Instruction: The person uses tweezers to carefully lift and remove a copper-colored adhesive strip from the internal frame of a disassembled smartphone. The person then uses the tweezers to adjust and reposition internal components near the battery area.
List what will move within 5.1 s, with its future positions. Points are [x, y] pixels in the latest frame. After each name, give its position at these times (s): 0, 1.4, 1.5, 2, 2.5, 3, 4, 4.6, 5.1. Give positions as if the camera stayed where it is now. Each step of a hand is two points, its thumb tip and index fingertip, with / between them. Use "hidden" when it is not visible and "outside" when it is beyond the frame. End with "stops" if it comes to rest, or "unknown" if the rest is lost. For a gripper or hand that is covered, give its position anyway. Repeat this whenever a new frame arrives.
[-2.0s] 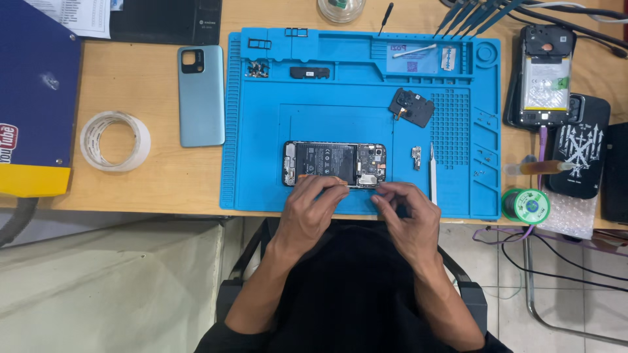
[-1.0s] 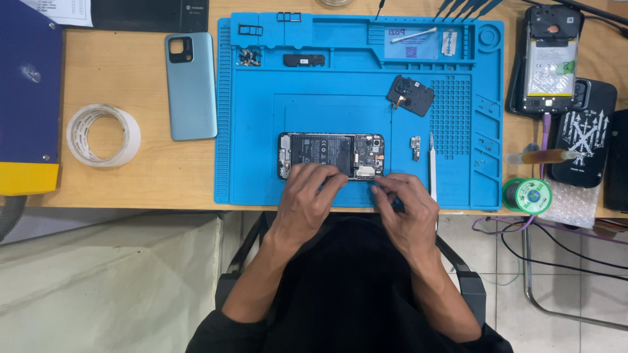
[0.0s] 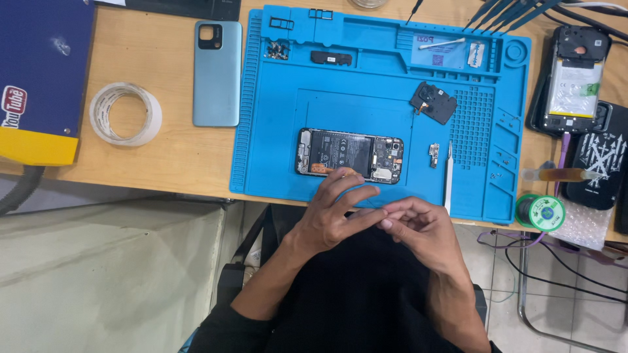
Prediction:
metal tweezers: [448, 181] [448, 181] [448, 181] [448, 181] [448, 181] [448, 181] [448, 181] [448, 181] [455, 193]
thin black antenna cable: hidden [378, 209] [379, 210] [355, 205] [335, 177] hidden hidden [360, 180] [371, 181]
left hand: [378, 205]/[387, 208] [359, 224]/[356, 224] [353, 221]/[349, 221] [316, 193]/[321, 186] [311, 196]/[306, 183] [345, 197]/[352, 177] [348, 203]/[351, 179] [351, 205]/[358, 178] [374, 206]/[381, 178]
right hand: [379, 224]/[382, 209] [414, 209]/[416, 200] [414, 211]/[416, 203] [380, 210]/[385, 212] [355, 180]/[359, 184] [355, 179]/[358, 177] [353, 174]/[359, 174] [413, 191]/[422, 191] [467, 182]/[460, 173]

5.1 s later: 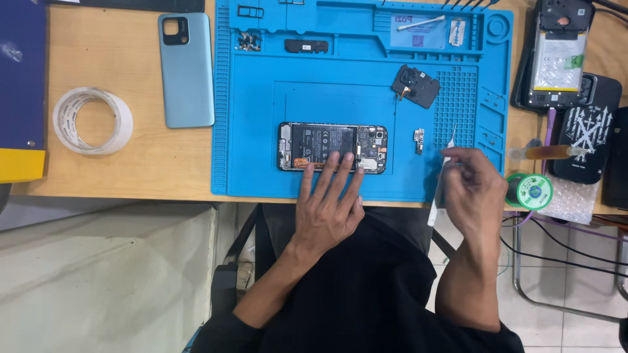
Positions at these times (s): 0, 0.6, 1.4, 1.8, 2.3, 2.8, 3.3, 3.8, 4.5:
metal tweezers: [442, 178] [424, 208] [416, 206] stops
right hand: [452, 167]/[445, 158] [387, 189]/[383, 179] [382, 185]/[375, 178] stops

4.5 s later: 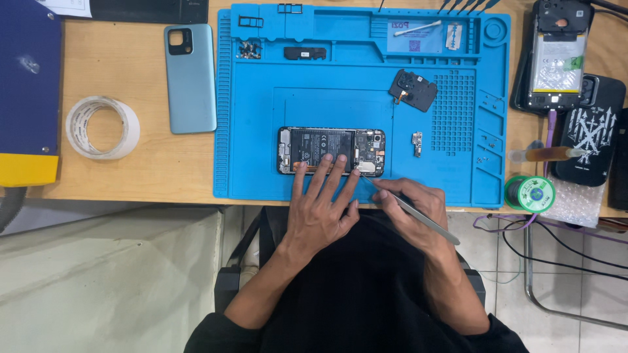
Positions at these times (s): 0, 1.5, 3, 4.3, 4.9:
thin black antenna cable: [360, 176] [361, 175] [351, 175] [352, 175] [337, 174]
left hand: [355, 201]/[361, 172] [355, 199]/[361, 173] [355, 202]/[359, 177] [349, 200]/[359, 177] [323, 179]/[325, 160]
right hand: [380, 188]/[373, 182] [380, 187]/[372, 181] [382, 187]/[374, 182] [385, 188]/[378, 180] [376, 181]/[380, 168]

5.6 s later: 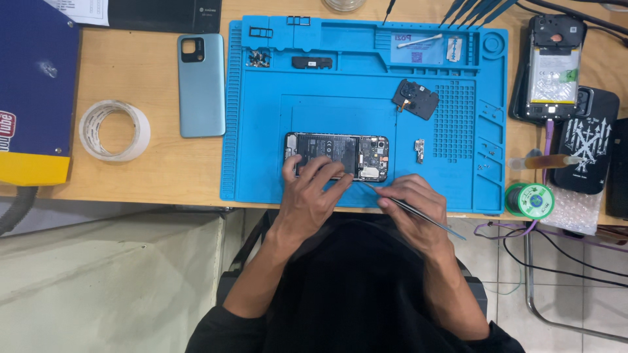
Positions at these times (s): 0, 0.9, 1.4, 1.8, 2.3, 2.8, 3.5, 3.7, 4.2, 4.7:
left hand: [346, 181]/[349, 180] [345, 179]/[354, 178] [347, 178]/[357, 178] [346, 179]/[357, 177] [345, 180]/[355, 177] [344, 182]/[355, 179] [343, 183]/[354, 179] [344, 183]/[354, 178] [344, 182]/[356, 178] [348, 187]/[364, 176]
right hand: [375, 196]/[375, 190] [382, 189]/[384, 185] [382, 189]/[384, 186] [383, 187]/[383, 186] [381, 187]/[382, 186] [382, 188]/[384, 187] [383, 186]/[383, 184] [381, 186]/[383, 186] [379, 190]/[381, 191] [379, 191]/[379, 192]

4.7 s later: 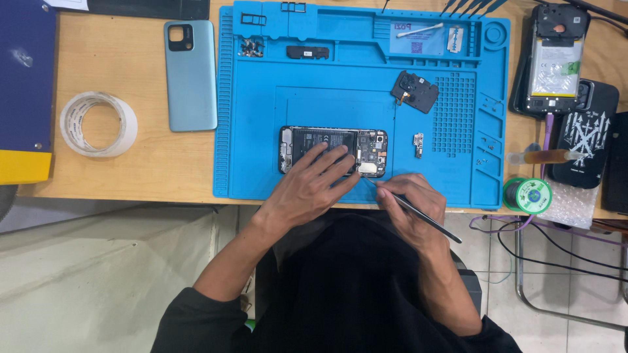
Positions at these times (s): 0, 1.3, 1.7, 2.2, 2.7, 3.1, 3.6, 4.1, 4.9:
metal tweezers: [412, 209] [411, 215] [417, 210] [407, 207] [430, 211] [425, 209] [406, 198] [405, 198] [395, 191]
thin black antenna cable: hidden hidden hidden hidden [346, 178] [334, 178] [336, 176] [338, 176] [332, 177]
left hand: [345, 183]/[361, 172] [341, 185]/[362, 175] [348, 189]/[354, 175] [348, 173]/[354, 173] [327, 173]/[332, 175] [320, 175]/[321, 175] [321, 175]/[328, 174] [319, 173]/[331, 175] [315, 174]/[320, 177]
right hand: [377, 187]/[377, 188] [375, 190]/[375, 191] [390, 185]/[385, 179] [384, 182]/[384, 173] [389, 193]/[386, 183] [377, 193]/[385, 183] [360, 184]/[365, 182] [359, 182]/[365, 183] [351, 181]/[352, 181]

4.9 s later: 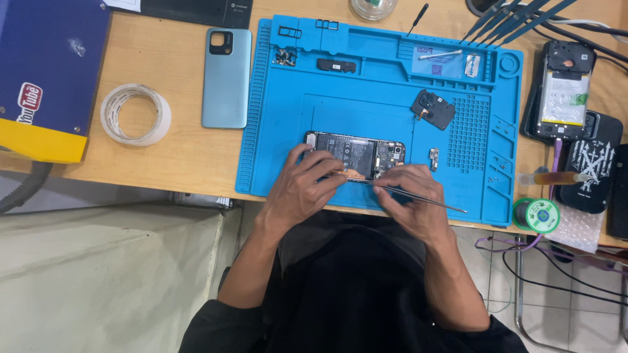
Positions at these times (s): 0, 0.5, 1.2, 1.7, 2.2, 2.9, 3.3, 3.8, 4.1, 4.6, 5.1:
metal tweezers: [416, 197] [417, 214] [384, 209] [376, 210] [374, 207] [367, 210] [364, 210] [363, 206] [358, 205] [362, 205] [352, 208]
thin black antenna cable: [355, 180] [350, 179] [336, 178] [333, 176] [327, 176] [323, 177] [321, 176] [318, 177] stops
left hand: [339, 176]/[343, 180] [330, 175]/[337, 179] [324, 177]/[326, 176] [325, 177]/[324, 175] [315, 173]/[314, 170] [312, 174]/[314, 164] [310, 173]/[312, 161] [308, 174]/[311, 165] stops
right hand: [373, 185]/[375, 185] [370, 188]/[381, 194] [345, 188]/[348, 190] [340, 186]/[343, 189] [337, 185]/[340, 188] [329, 186]/[331, 187] [328, 186]/[329, 187] [325, 184]/[325, 186] [320, 184]/[320, 184] [318, 188]/[320, 188] [314, 187]/[316, 186]

